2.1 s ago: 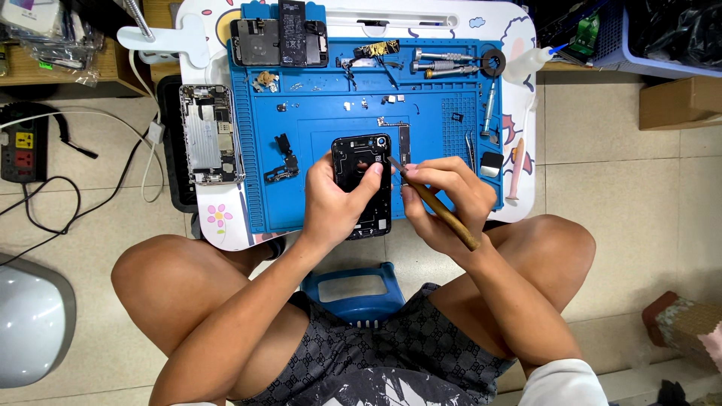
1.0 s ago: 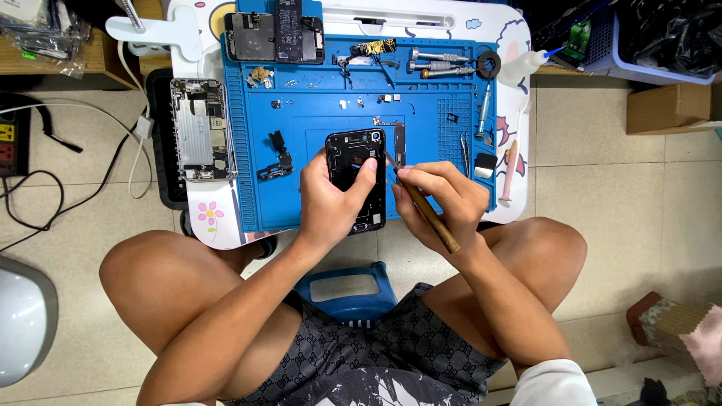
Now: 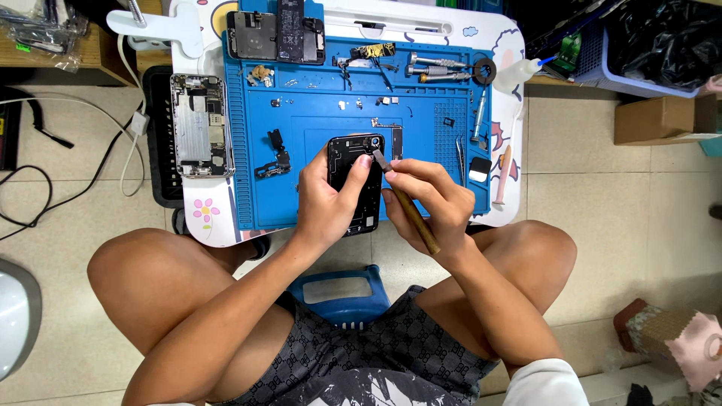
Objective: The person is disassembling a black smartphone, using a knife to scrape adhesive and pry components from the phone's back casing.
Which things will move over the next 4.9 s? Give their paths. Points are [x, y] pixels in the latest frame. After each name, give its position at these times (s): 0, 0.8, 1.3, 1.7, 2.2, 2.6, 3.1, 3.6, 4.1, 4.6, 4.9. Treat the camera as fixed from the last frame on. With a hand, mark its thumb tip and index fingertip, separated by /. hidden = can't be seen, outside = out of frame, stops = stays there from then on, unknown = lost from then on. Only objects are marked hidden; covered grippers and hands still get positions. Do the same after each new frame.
wooden-handled scraper knife: [407, 204] [413, 206] [419, 209] [414, 210] [407, 214] [403, 213] [401, 217] [399, 213] [399, 212] [398, 208] [395, 207]
left hand: [367, 157]/[367, 164] [361, 151]/[369, 151] [357, 146]/[362, 170] [306, 136]/[368, 123] [314, 136]/[371, 122] [312, 137]/[365, 122] [313, 144]/[365, 128] [316, 144]/[364, 126] [319, 147]/[364, 128] [322, 151]/[367, 132] [331, 159]/[367, 135]
right hand: [388, 184]/[385, 178] [391, 185]/[386, 175] [395, 184]/[390, 174] [392, 187]/[389, 178] [393, 191]/[381, 190] [389, 194]/[376, 192] [384, 198]/[372, 195] [384, 191]/[371, 191] [387, 191]/[371, 190] [383, 185]/[371, 183] [381, 182]/[369, 180]

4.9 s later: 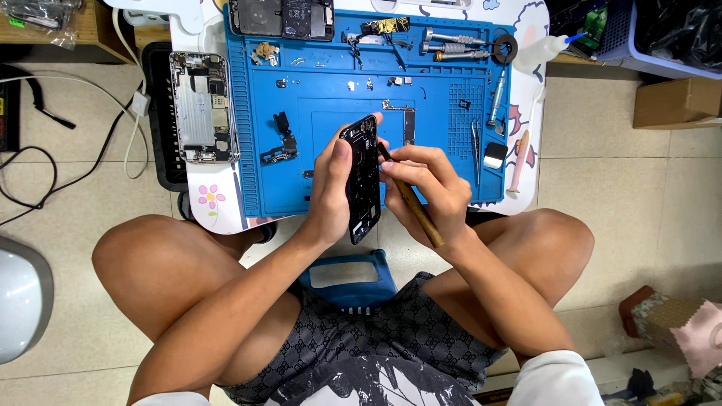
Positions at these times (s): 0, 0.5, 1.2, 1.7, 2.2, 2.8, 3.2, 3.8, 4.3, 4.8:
black phone back casing: [362, 179] [363, 184] [365, 187] [368, 191] [369, 192] [367, 192] [367, 192] [360, 179] [332, 146] [325, 138]
wooden-handled scraper knife: [410, 196] [406, 200] [407, 200] [409, 194] [410, 193] [412, 192] [412, 191] [429, 202] [455, 204] [441, 193]
left hand: [342, 145]/[379, 119] [351, 152]/[374, 119] [353, 156]/[376, 122] [357, 159]/[384, 132] [358, 160]/[385, 133] [354, 156]/[388, 133] [354, 152]/[389, 137] [339, 140]/[379, 119] [292, 108]/[318, 78] [272, 97]/[310, 70]
right hand: [395, 170]/[382, 168] [390, 174]/[378, 171] [392, 178]/[381, 172] [395, 172]/[383, 166] [396, 170]/[387, 163] [396, 166]/[386, 164] [397, 166]/[388, 160] [409, 182]/[408, 169] [452, 202]/[401, 174] [417, 168]/[400, 160]

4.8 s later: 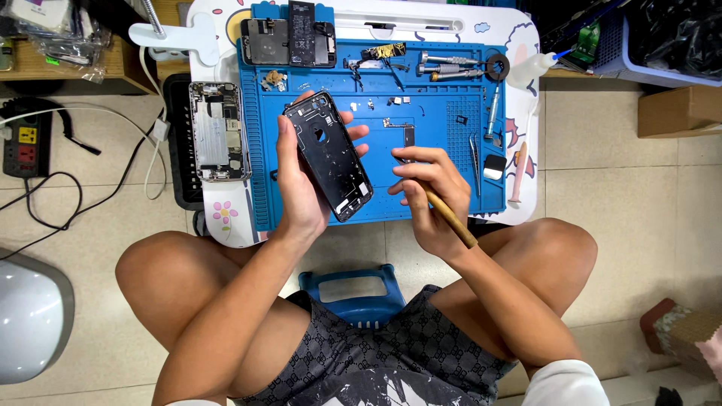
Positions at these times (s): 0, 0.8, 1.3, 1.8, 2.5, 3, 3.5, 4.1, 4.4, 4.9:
black phone back casing: [328, 156] [322, 154] [344, 163] [364, 142] [330, 154] [336, 160] [330, 158] [337, 158] [354, 168] [366, 177]
wooden-handled scraper knife: [437, 203] [448, 211] [424, 182] [440, 175] [415, 177] [419, 189] [407, 183] [408, 215] [395, 226] [400, 220]
left hand: [280, 121]/[314, 95] [262, 111]/[322, 99] [330, 131]/[371, 120] [369, 142]/[358, 118] [295, 125]/[361, 106] [307, 126]/[367, 109] [297, 126]/[365, 108] [300, 124]/[370, 114] [323, 136]/[386, 123] [333, 138]/[412, 155]
right hand: [413, 180]/[397, 174] [433, 190]/[390, 195] [397, 182]/[387, 190] [400, 173]/[397, 171] [415, 186]/[394, 182] [428, 186]/[394, 186] [408, 193]/[394, 178] [383, 218]/[381, 201] [365, 221]/[361, 198] [370, 222]/[370, 181]

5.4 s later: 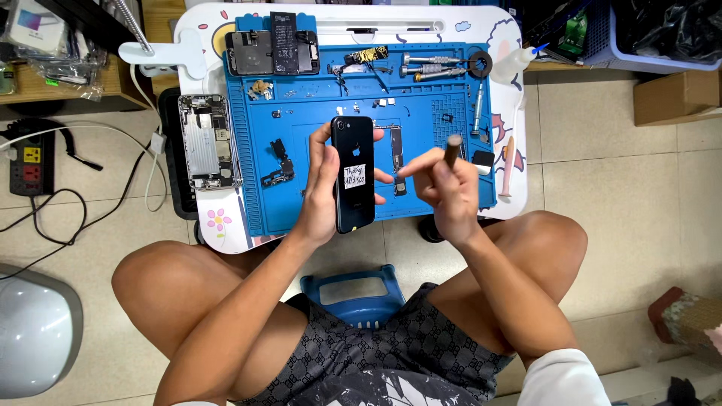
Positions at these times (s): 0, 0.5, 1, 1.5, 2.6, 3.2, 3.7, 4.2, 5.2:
black phone back casing: [353, 174] [357, 176] [356, 176] [372, 159] [368, 167] [372, 156] [367, 155] stops
wooden-handled scraper knife: [450, 158] [402, 180] [400, 179] [413, 177] [440, 171] [449, 147] [457, 131] [403, 178] [397, 183]
left hand: [330, 148]/[345, 124] [334, 151]/[346, 128] [332, 153]/[342, 131] [371, 178]/[371, 152] [389, 184]/[367, 146] [377, 179]/[353, 130] [372, 171]/[366, 155] [362, 165]/[362, 141] [340, 157]/[372, 137]
right hand: [442, 163]/[401, 174] [378, 178]/[368, 166] [372, 175]/[364, 165] [384, 173]/[374, 164] [399, 173]/[401, 165] [424, 142]/[420, 146] [429, 134]/[414, 133] [388, 173]/[382, 146] [387, 169]/[374, 159]

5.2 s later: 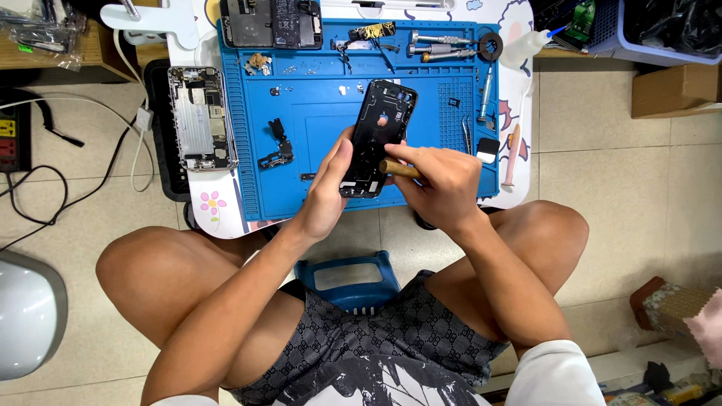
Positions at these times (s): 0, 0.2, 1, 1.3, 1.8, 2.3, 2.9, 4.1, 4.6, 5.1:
black phone back casing: [376, 139] [380, 143] [364, 132] [366, 134] [367, 135] [369, 137] [364, 136] [356, 152] [362, 158] [362, 156]
wooden-handled scraper knife: [406, 170] [407, 169] [404, 185] [379, 193] [429, 175] [459, 163] [435, 187] [436, 185] [427, 186] [435, 171]
left hand: [350, 141]/[384, 121] [353, 148]/[388, 131] [342, 132]/[373, 117] [342, 133]/[378, 123] [346, 133]/[373, 110] [344, 133]/[371, 122] [339, 132]/[366, 120] [361, 140]/[360, 133] [367, 140]/[374, 144] [365, 144]/[374, 132]
right hand: [396, 156]/[383, 145] [394, 160]/[384, 151] [383, 179]/[378, 174] [373, 189]/[372, 183] [415, 170]/[391, 163] [448, 149]/[419, 139] [421, 177]/[397, 168] [423, 178]/[398, 167] [416, 181]/[396, 161] [418, 165]/[405, 145]

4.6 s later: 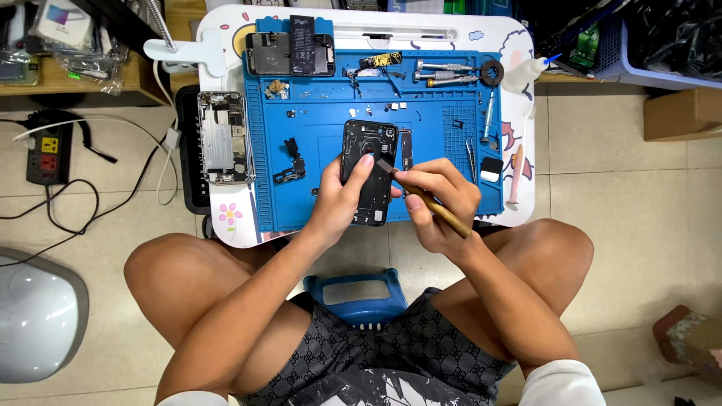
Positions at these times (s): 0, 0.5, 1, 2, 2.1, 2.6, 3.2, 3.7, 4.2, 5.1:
black phone back casing: [368, 174] [368, 172] [369, 171] [357, 172] [354, 170] [373, 185] [383, 196] [382, 196] [382, 196] [351, 146]
wooden-handled scraper knife: [424, 198] [432, 185] [419, 199] [436, 214] [434, 214] [425, 205] [424, 208] [426, 211] [453, 211] [446, 187]
left hand: [372, 157]/[379, 160] [370, 161]/[379, 150] [369, 168]/[374, 152] [326, 151]/[383, 159] [320, 152]/[381, 162] [349, 170]/[395, 162] [358, 185]/[392, 164] [358, 189]/[394, 154] [349, 181]/[405, 181] [345, 141]/[352, 129]
right hand: [414, 193]/[396, 175] [416, 179]/[405, 161] [390, 187]/[394, 175] [407, 190]/[408, 187] [407, 192]/[405, 190] [402, 187]/[405, 178] [403, 189]/[406, 182] [404, 192]/[408, 186] [431, 194]/[428, 182] [419, 158]/[409, 150]

